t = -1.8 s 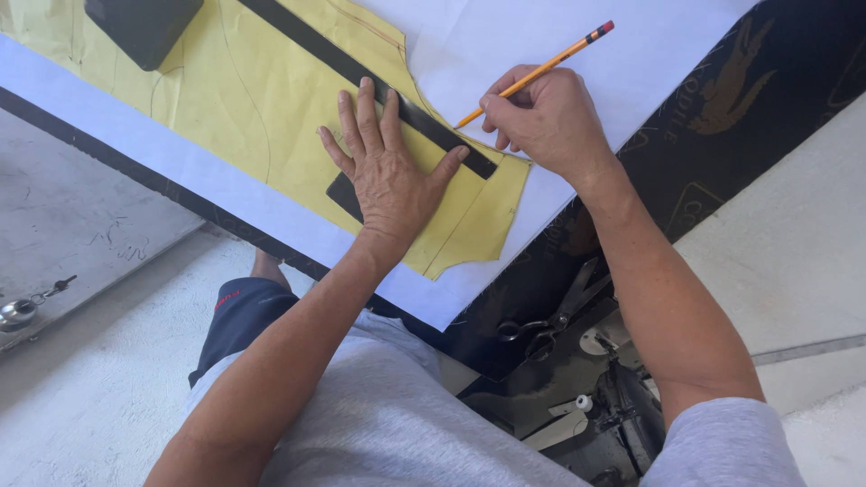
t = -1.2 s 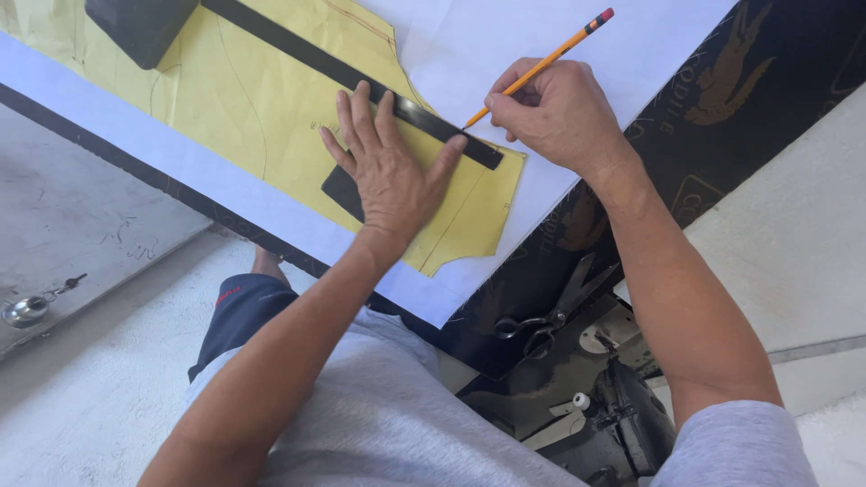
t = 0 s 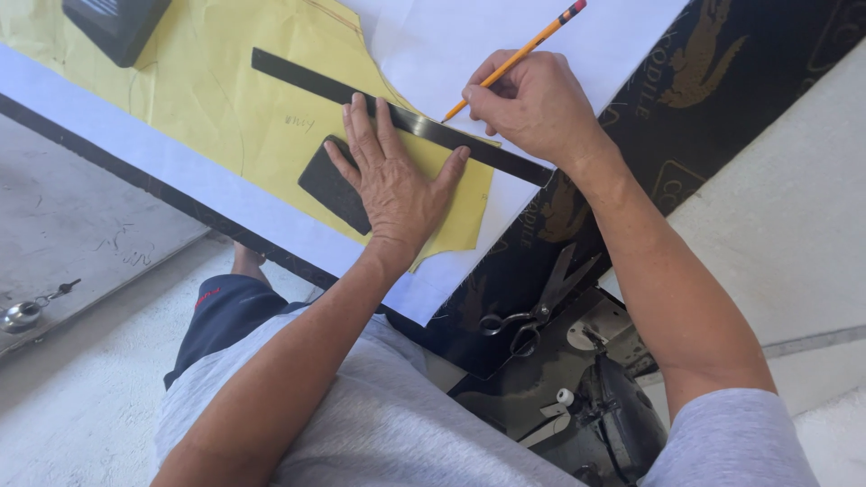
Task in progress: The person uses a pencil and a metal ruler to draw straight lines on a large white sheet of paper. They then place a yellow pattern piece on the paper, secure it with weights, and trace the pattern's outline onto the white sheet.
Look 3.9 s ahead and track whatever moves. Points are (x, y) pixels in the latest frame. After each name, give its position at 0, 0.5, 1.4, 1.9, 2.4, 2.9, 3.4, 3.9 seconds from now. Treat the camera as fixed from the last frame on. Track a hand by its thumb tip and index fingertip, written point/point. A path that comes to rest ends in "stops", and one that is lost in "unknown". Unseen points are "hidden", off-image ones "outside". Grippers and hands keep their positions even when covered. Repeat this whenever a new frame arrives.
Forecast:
orange pencil: (514, 62) (532, 93) (610, 142) (491, 115) outside outside outside outside
dark metal ruler: (402, 118) (399, 120) (372, 101) outside outside outside outside outside
left hand: (466, 148)/(378, 101) (470, 148)/(381, 101) (426, 124)/(347, 73) (272, 8)/outside outside outside outside outside
right hand: (472, 91)/(471, 106) (489, 114)/(490, 123) (546, 160)/(553, 165) (433, 122)/(436, 114) outside outside outside outside

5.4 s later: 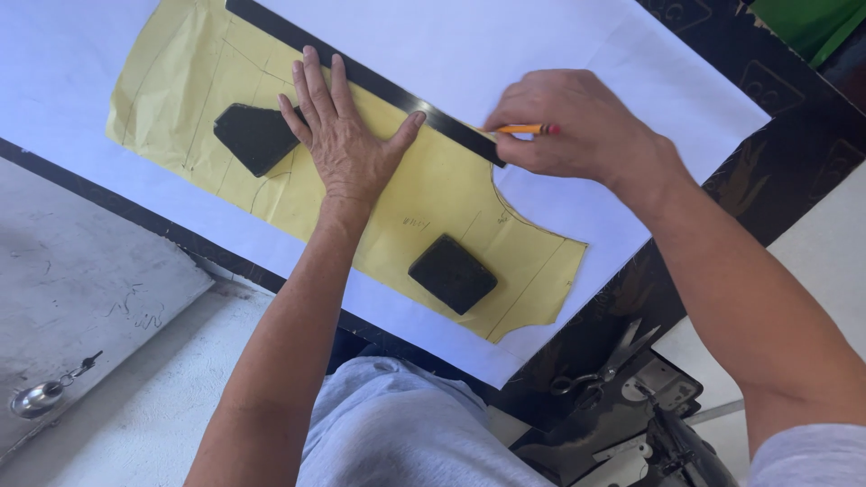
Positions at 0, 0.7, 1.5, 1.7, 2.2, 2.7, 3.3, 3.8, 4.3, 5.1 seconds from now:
orange pencil: (521, 129) (510, 105) (612, 129) (615, 117) (478, 102) (400, 76) (467, 127) (426, 141) (151, 191) (193, 28)
dark metal ruler: (368, 81) (421, 111) (420, 115) (383, 97) (352, 72) (340, 63) (355, 68) (313, 71) (157, 22) outside
left hand: (423, 109)/(335, 56) (471, 139)/(388, 93) (465, 140)/(379, 90) (429, 124)/(343, 69) (406, 101)/(316, 46) (401, 97)/(316, 47) (397, 96)/(320, 43) (270, 51)/(235, 3) (136, 47)/(135, 41) (101, 63)/(116, 26)
right hand: (504, 129)/(487, 129) (485, 109)/(469, 108) (581, 137)/(563, 130) (566, 117)/(557, 106) (447, 96)/(438, 92) (377, 72)/(359, 58) (473, 136)/(477, 121) (418, 176)/(431, 165) (143, 160)/(127, 170) outside

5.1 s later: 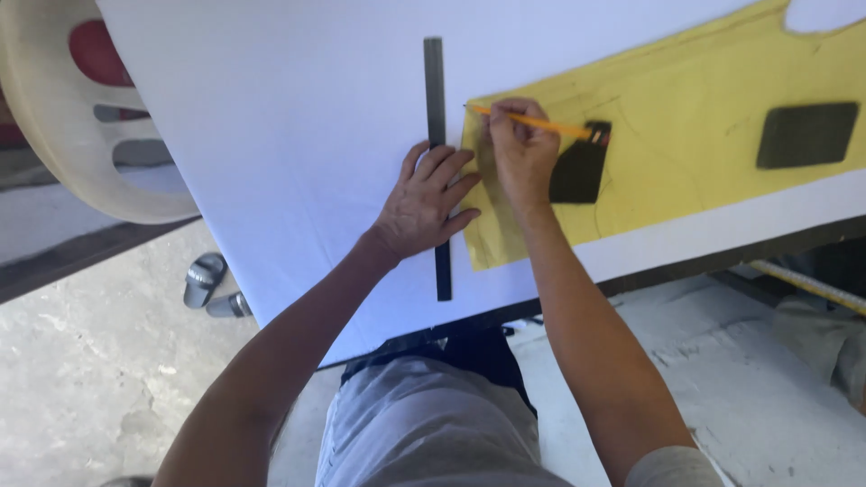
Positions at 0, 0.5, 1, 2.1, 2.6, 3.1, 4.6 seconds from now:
orange pencil: (537, 122) (536, 118) (548, 144) (528, 174) (526, 201) (530, 223) (532, 252)
left hand: (479, 210)/(477, 176) (473, 205)/(471, 176) (464, 113)/(452, 75) (473, 150)/(472, 75) (474, 181)/(472, 147) (475, 203)/(470, 173) (476, 245)/(477, 196)
right hand: (489, 109)/(488, 105) (491, 109)/(484, 105) (505, 128)/(502, 122) (483, 167)/(479, 168) (483, 192)/(480, 190) (485, 216)/(482, 216) (489, 254)/(488, 255)

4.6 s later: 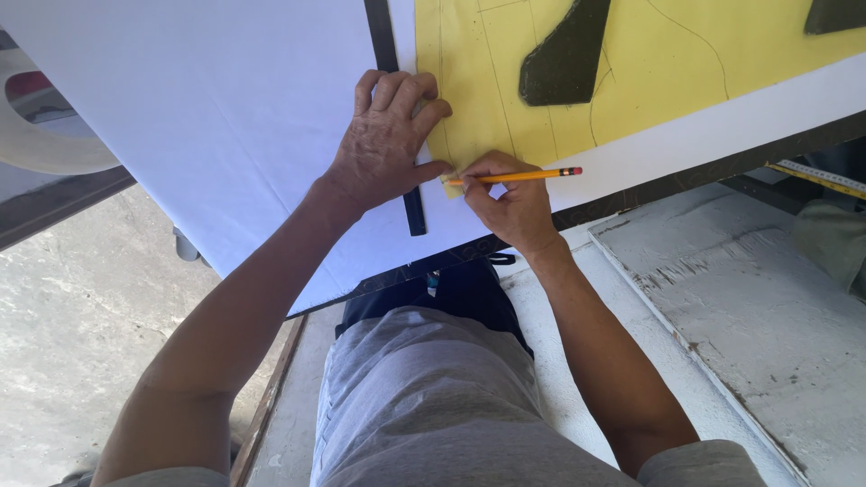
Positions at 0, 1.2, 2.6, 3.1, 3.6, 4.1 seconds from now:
orange pencil: (514, 176) (661, 282) outside outside outside outside
dark metal ruler: (392, 89) (386, 67) outside outside outside outside
square black weight: (839, 14) (839, 14) outside outside outside outside
left hand: (450, 172)/(443, 110) (402, 154)/(382, 136) (810, 27)/outside outside outside outside
right hand: (463, 182)/(461, 183) (622, 264)/(616, 262) outside outside outside outside

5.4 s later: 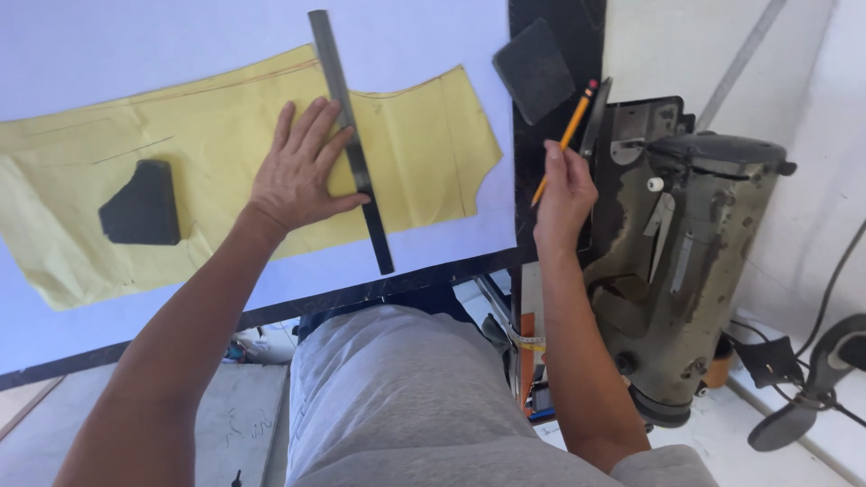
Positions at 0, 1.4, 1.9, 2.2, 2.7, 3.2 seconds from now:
orange pencil: (566, 139) (421, 129) (396, 310) (463, 312) (514, 93) (477, 130)
dark metal ruler: (352, 143) (348, 155) (351, 245) (428, 231) (572, 50) (572, 50)
square black weight: (534, 70) (404, 154) (393, 150) stops
metal tailor's scissors: (589, 142) (577, 162) (577, 162) (577, 162) (577, 162) (589, 159)
left hand: (373, 199)/(354, 130) (368, 203)/(349, 132) (373, 278)/(345, 229) (366, 293)/(354, 248) (390, 243)/(380, 210) (460, 189)/(469, 159)
right hand: (551, 151)/(548, 144) (388, 191)/(425, 140) (392, 323)/(405, 310) (458, 319)/(453, 323) (555, 145)/(580, 119) (560, 195)/(590, 163)

